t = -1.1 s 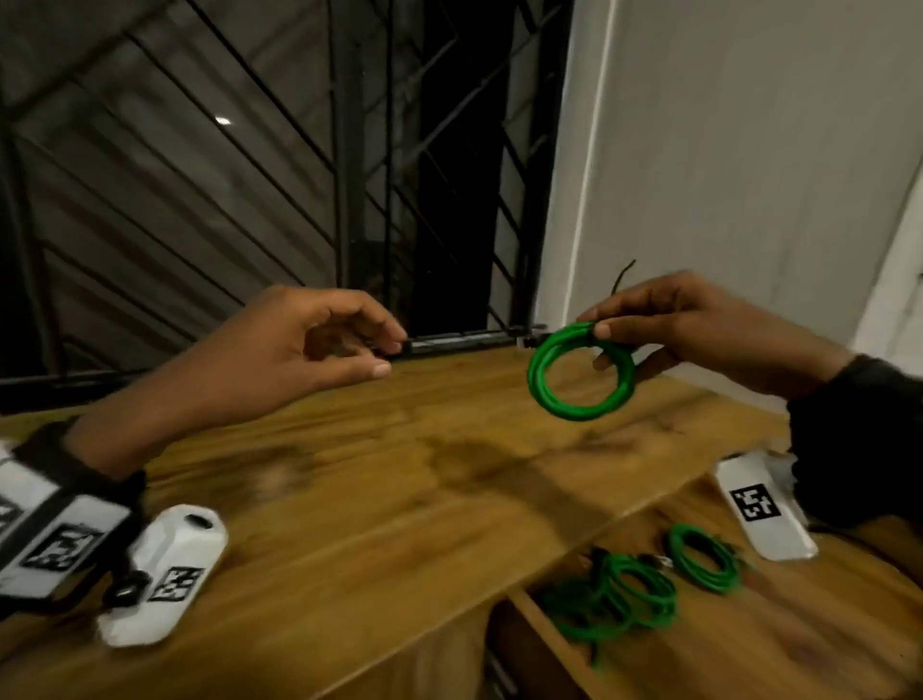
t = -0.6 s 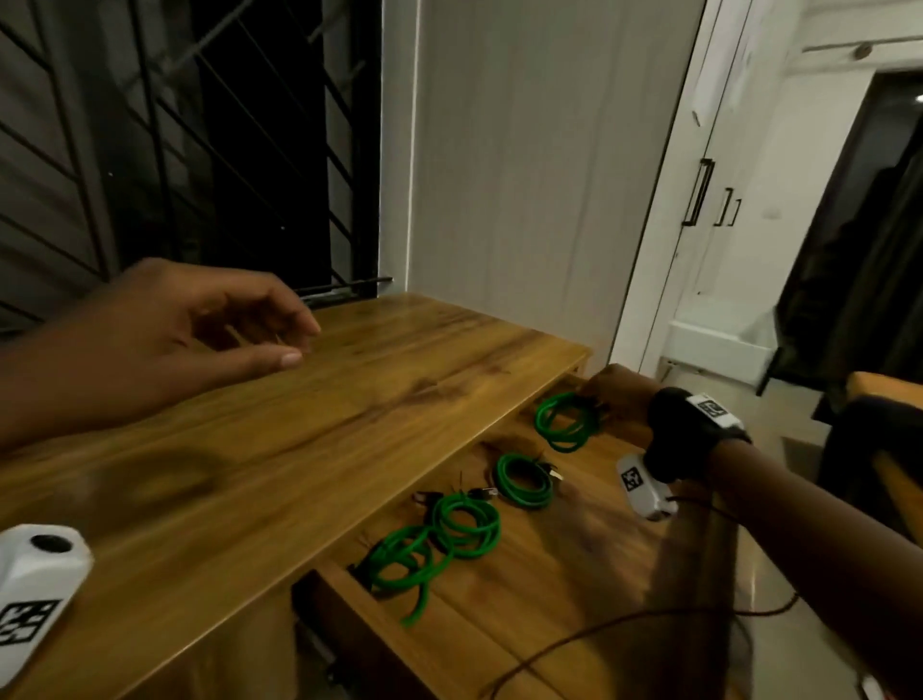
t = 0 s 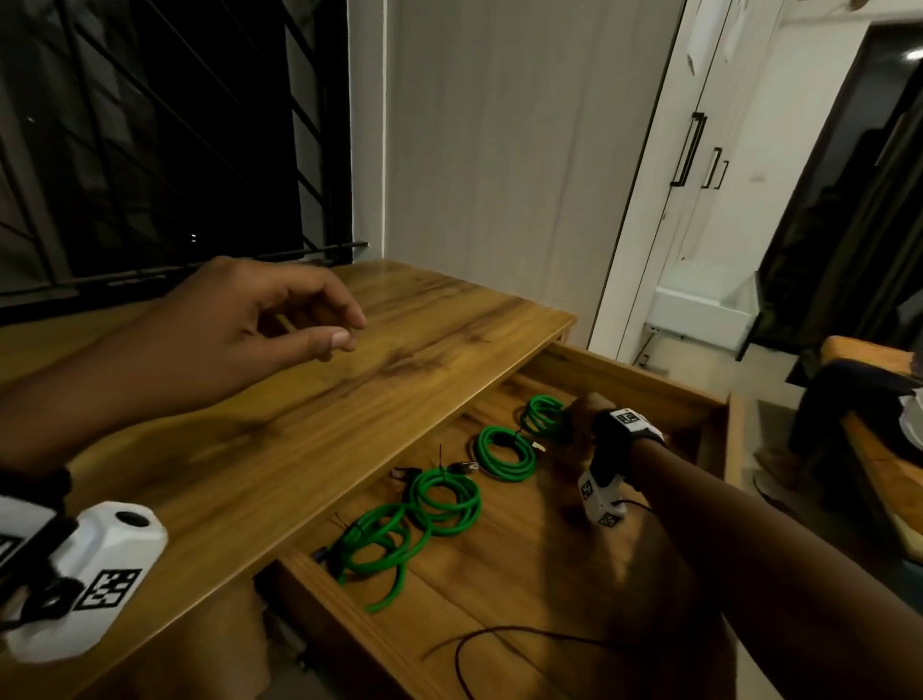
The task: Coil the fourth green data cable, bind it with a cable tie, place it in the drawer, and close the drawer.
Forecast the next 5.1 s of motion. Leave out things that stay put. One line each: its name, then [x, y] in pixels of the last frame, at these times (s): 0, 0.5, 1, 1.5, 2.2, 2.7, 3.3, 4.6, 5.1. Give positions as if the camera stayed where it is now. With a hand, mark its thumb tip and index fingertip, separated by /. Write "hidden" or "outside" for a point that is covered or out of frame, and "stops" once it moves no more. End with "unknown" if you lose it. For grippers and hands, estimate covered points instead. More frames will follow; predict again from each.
wooden desk drawer: [534, 534] [534, 534] [534, 534] [534, 534] [534, 534] [574, 538] [543, 507] [491, 466] [486, 463]
left hand: [349, 334]/[369, 323] [363, 370]/[382, 354] [396, 408]/[420, 382] [334, 340]/[357, 324] [467, 372]/[465, 337] [530, 450]/[517, 408] [525, 482]/[450, 402] [442, 549]/[393, 424] [412, 543]/[392, 413]
right hand: [567, 419]/[570, 428] [561, 418]/[569, 410] [550, 410]/[553, 408] [408, 361]/[408, 374] [659, 368]/[632, 366] [698, 577]/[725, 576] [595, 516]/[608, 509] [535, 412]/[461, 357] [518, 415]/[457, 368]

